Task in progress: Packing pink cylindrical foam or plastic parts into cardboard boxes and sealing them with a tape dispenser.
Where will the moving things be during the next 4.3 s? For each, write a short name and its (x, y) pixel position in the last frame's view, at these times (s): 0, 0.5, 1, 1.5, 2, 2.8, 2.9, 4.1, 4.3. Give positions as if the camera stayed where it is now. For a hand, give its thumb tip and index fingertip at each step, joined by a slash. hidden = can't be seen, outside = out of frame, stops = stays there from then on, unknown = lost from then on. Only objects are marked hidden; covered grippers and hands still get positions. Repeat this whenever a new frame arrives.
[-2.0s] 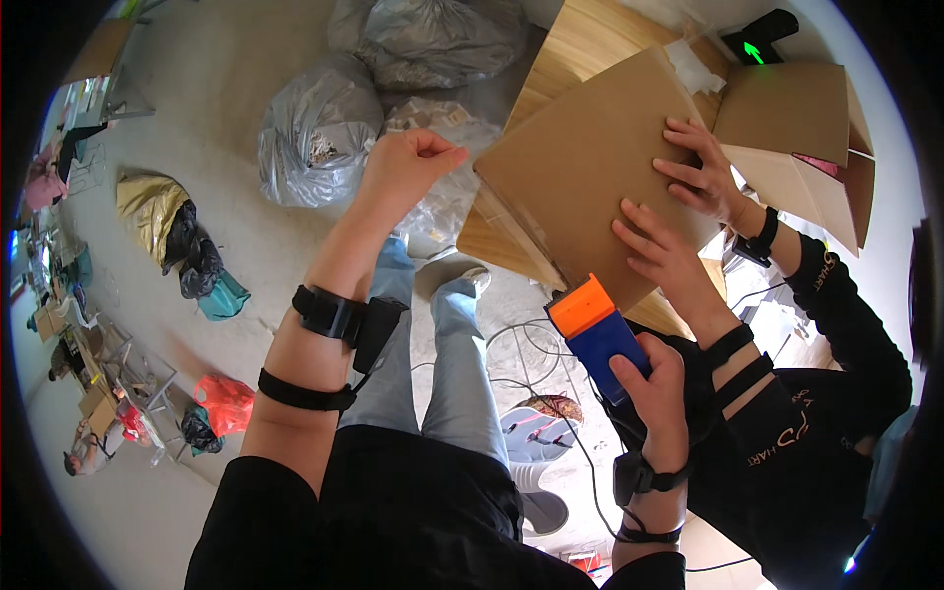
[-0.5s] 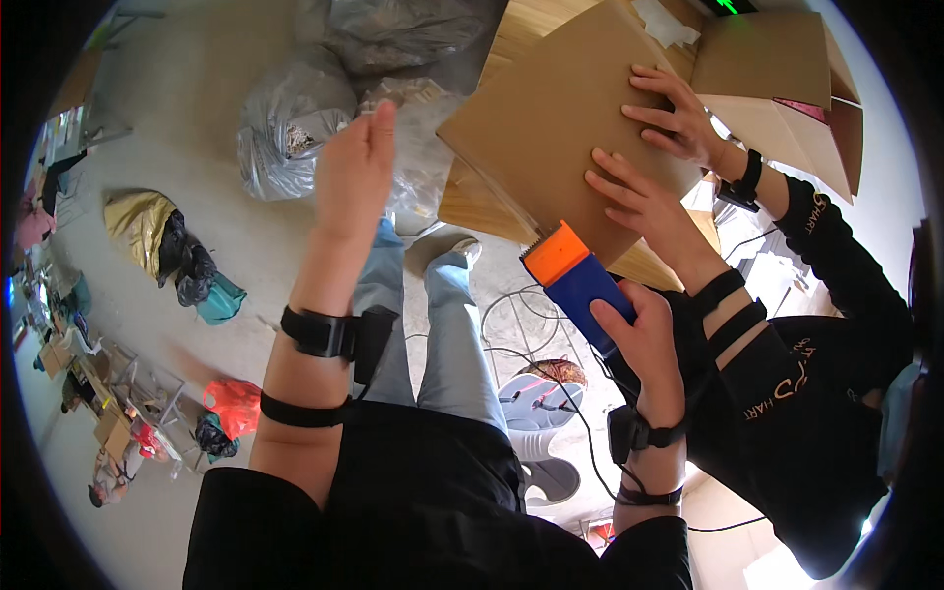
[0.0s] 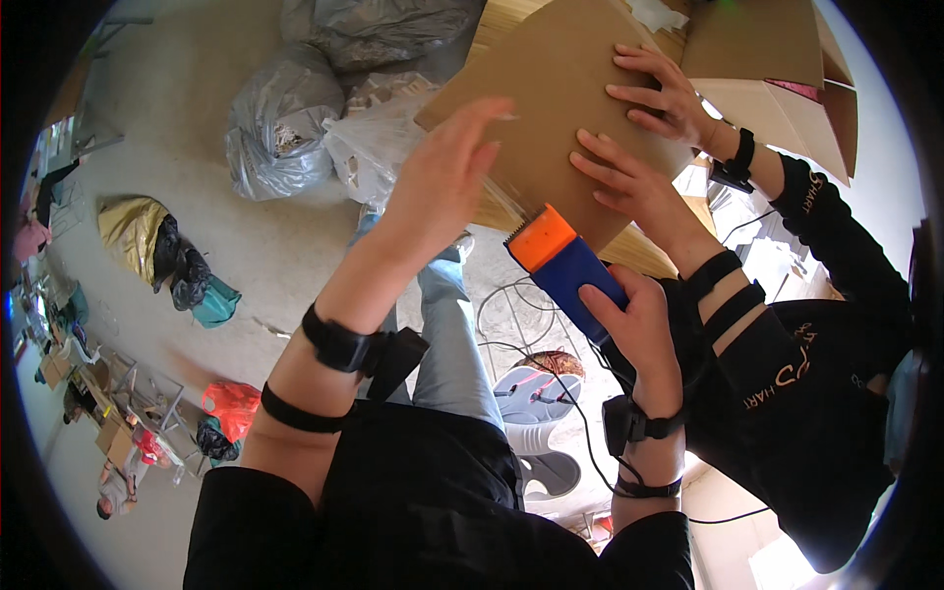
blue and orange tape dispenser: (563, 270) (566, 279) (592, 309) (585, 301) (578, 296) (610, 240) (607, 239) (597, 236) (597, 236)
left hand: (460, 144)/(463, 102) (512, 166)/(516, 105) (526, 203)/(519, 105) (523, 199)/(521, 104) (516, 193)/(513, 105) (575, 252)/(592, 197) (574, 251)/(592, 197) (425, 131)/(379, 134) (387, 111)/(359, 118)
right hand: (564, 284)/(578, 277) (581, 303)/(600, 301) (606, 333)/(623, 328) (599, 323)/(615, 322) (588, 314)/(609, 320) (592, 119)/(591, 106) (594, 111)/(588, 97) (494, 210)/(488, 164) (512, 229)/(525, 173)

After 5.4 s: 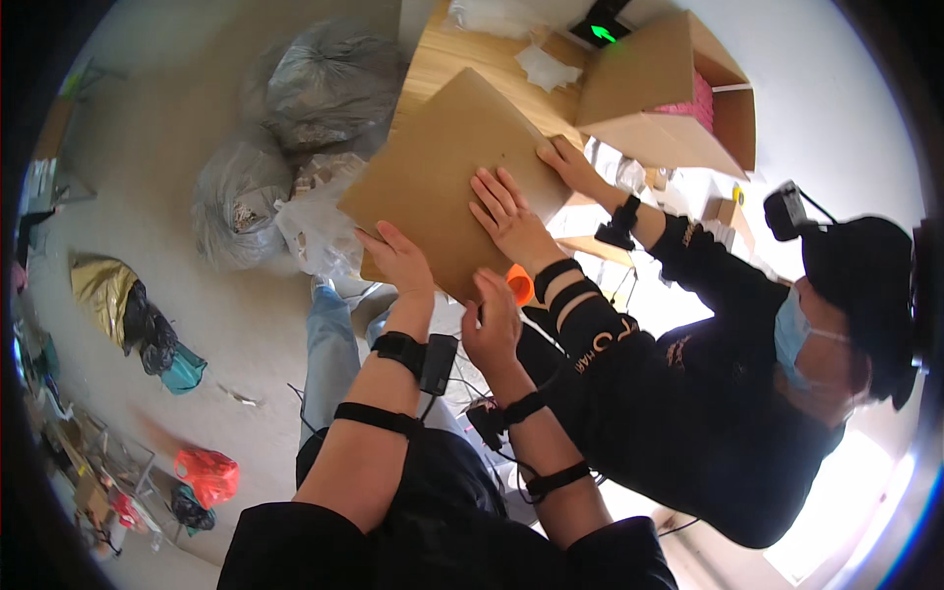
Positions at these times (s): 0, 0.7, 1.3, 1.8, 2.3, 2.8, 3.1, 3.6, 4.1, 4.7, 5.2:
blue and orange tape dispenser: (518, 285) (527, 288) (436, 364) (356, 377) (400, 320) (480, 199) (465, 202) (466, 203) (466, 206) (448, 227) (431, 263)
left hand: (381, 219)/(357, 227) (347, 232)/(363, 213) (442, 175)/(443, 178) (375, 335)/(382, 323) (454, 230)/(448, 222) (548, 111)/(540, 102) (534, 108)/(526, 102) (519, 118)/(512, 111) (503, 121)/(492, 110) (528, 153)/(560, 131) (502, 203)/(544, 185)
right hand: (466, 311)/(470, 279) (501, 282)/(516, 284) (415, 392)/(427, 374) (333, 427)/(349, 416) (376, 361)/(391, 357) (477, 203)/(462, 213) (460, 204)/(446, 216) (462, 207)/(448, 218) (467, 207)/(449, 219) (446, 226)/(431, 237) (430, 260)/(414, 272)

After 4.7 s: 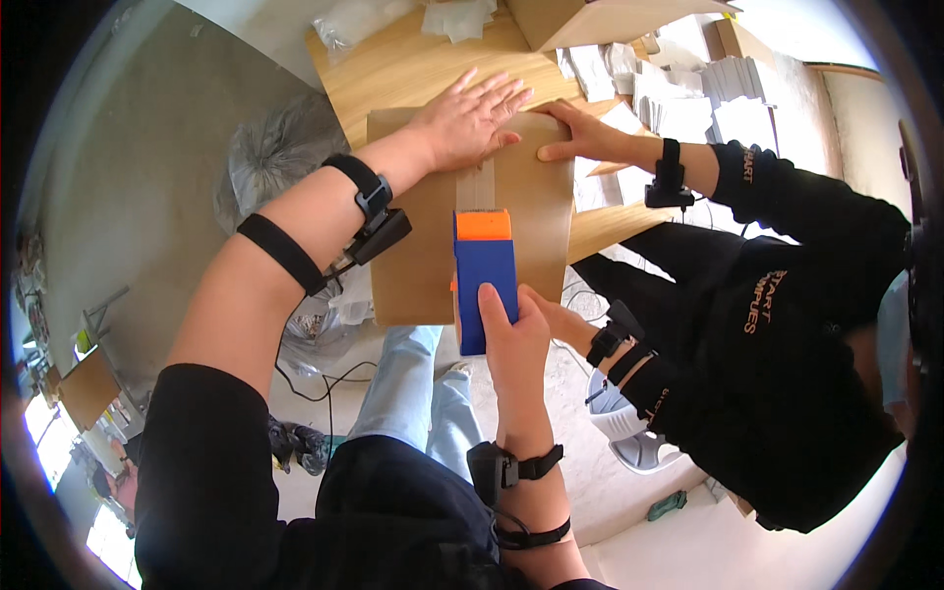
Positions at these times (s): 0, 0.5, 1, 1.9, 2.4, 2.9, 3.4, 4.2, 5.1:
blue and orange tape dispenser: (485, 276) (490, 320) (486, 331) (477, 375) (469, 345) (423, 366) (470, 399) (516, 421) (509, 423)
closed brown cardboard box: (466, 214) (466, 214) (466, 214) (466, 214) (466, 214) (466, 214) (466, 214) (452, 128) (400, 14)
left hand: (512, 135)/(526, 89) (521, 207)/(549, 163) (513, 229)/(541, 187) (510, 296)/(543, 253) (487, 294)/(519, 248) (479, 283)/(516, 240) (484, 298)/(511, 254) (493, 227)/(492, 175) (450, 79)/(445, 20)
right hand: (482, 284)/(476, 293) (488, 323)/(481, 334) (485, 344)/(480, 355) (475, 389)/(478, 391) (471, 351)/(475, 362) (435, 364)/(444, 359) (483, 395)/(480, 408) (526, 421)/(518, 430) (522, 425)/(504, 431)

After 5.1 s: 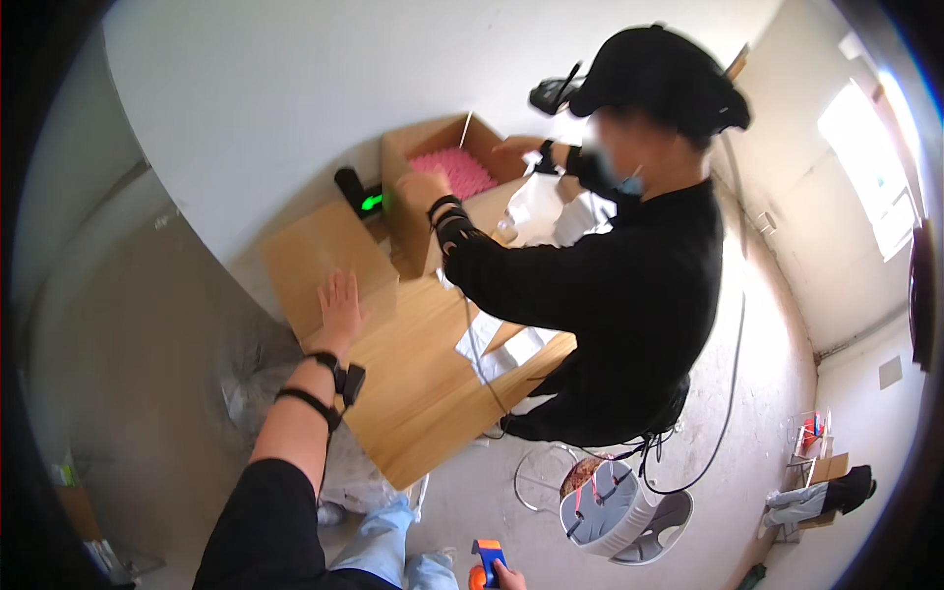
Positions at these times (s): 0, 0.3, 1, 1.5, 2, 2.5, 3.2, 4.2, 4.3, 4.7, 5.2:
blue and orange tape dispenser: (487, 563) (524, 568) (573, 555) (574, 554) (571, 557) (569, 557) (559, 544) (550, 576) (551, 575) (554, 562) (553, 563)
cardboard box of pink cylinders: (450, 184) (450, 184) (450, 184) (450, 184) (450, 184) (450, 184) (450, 184) (410, 384) stops
left hand: (366, 314)/(355, 275) (382, 451)/(380, 431) (366, 552)/(354, 547) (370, 554)/(360, 550) (371, 555)/(362, 551) (369, 555)/(360, 552) (337, 523)/(332, 516) (347, 410)/(377, 400) (347, 409)/(379, 399) (355, 410)/(384, 407) (405, 424)/(347, 406)
right hand: (498, 561)/(486, 573) (530, 567)/(522, 577) (579, 549)/(575, 557) (579, 550)/(575, 559) (577, 554)/(574, 562) (572, 554)/(570, 559) (559, 540)/(563, 547) (551, 572)/(553, 581) (553, 571)/(555, 579) (556, 557)/(557, 567) (554, 559)/(556, 568)

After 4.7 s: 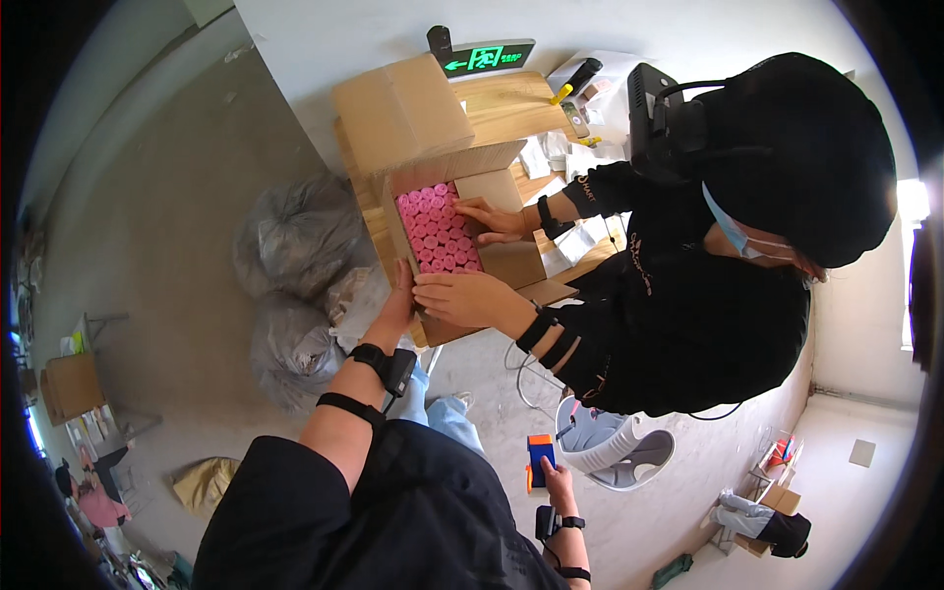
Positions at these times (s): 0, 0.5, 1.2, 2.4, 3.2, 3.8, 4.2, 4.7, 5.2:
blue and orange tape dispenser: (540, 462) (539, 462) (537, 465) (524, 472) (538, 429) (535, 413) (506, 406) (460, 416) (470, 420)
cardboard box of pink cylinders: (460, 240) (459, 241) (461, 245) (464, 252) (451, 268) stops
left hand: (398, 262)/(424, 265) (441, 285)/(388, 258) (355, 208)/(359, 205) (431, 234)/(419, 187) (419, 277)/(378, 248) (421, 296)/(412, 263) (381, 292)/(382, 279) (414, 363)/(431, 374) (437, 382)/(444, 385)
right hand: (543, 456)/(540, 468) (541, 459)/(539, 468) (540, 462)/(536, 472) (526, 470)/(524, 479) (536, 429)/(546, 437) (537, 419)/(548, 421) (512, 418)/(510, 416) (469, 446)/(488, 436) (482, 447)/(504, 433)

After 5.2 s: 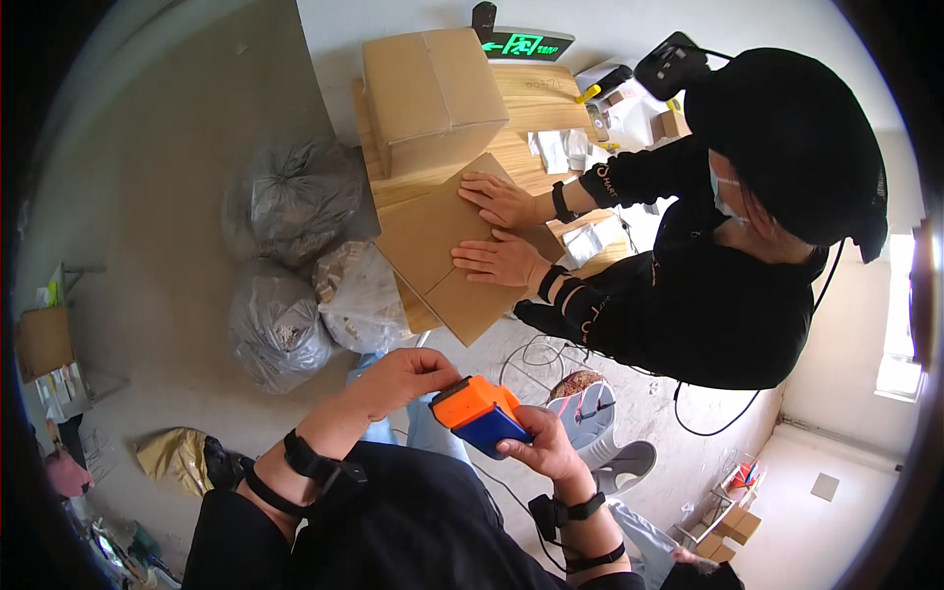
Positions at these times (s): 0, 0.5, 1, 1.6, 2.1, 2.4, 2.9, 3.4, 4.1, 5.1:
blue and orange tape dispenser: (482, 416) (480, 418) (468, 420) (455, 393) (475, 344) (471, 340) (477, 343) (471, 343) (483, 366) (507, 384)
left hand: (454, 373)/(459, 377) (457, 378)/(457, 384) (423, 349)/(441, 372) (414, 349)/(417, 338) (369, 236)/(367, 241) (371, 237)/(371, 239) (380, 242)/(377, 246) (358, 247)/(352, 236) (415, 253)/(406, 215) (458, 289)/(451, 246)
right hand: (495, 446)/(515, 432) (497, 447)/(511, 437) (484, 452)/(494, 433) (467, 424)/(490, 413) (482, 362)/(491, 360) (480, 357)/(488, 356) (485, 359)/(491, 357) (479, 356)/(489, 358) (490, 380)/(500, 382) (509, 394)/(520, 396)

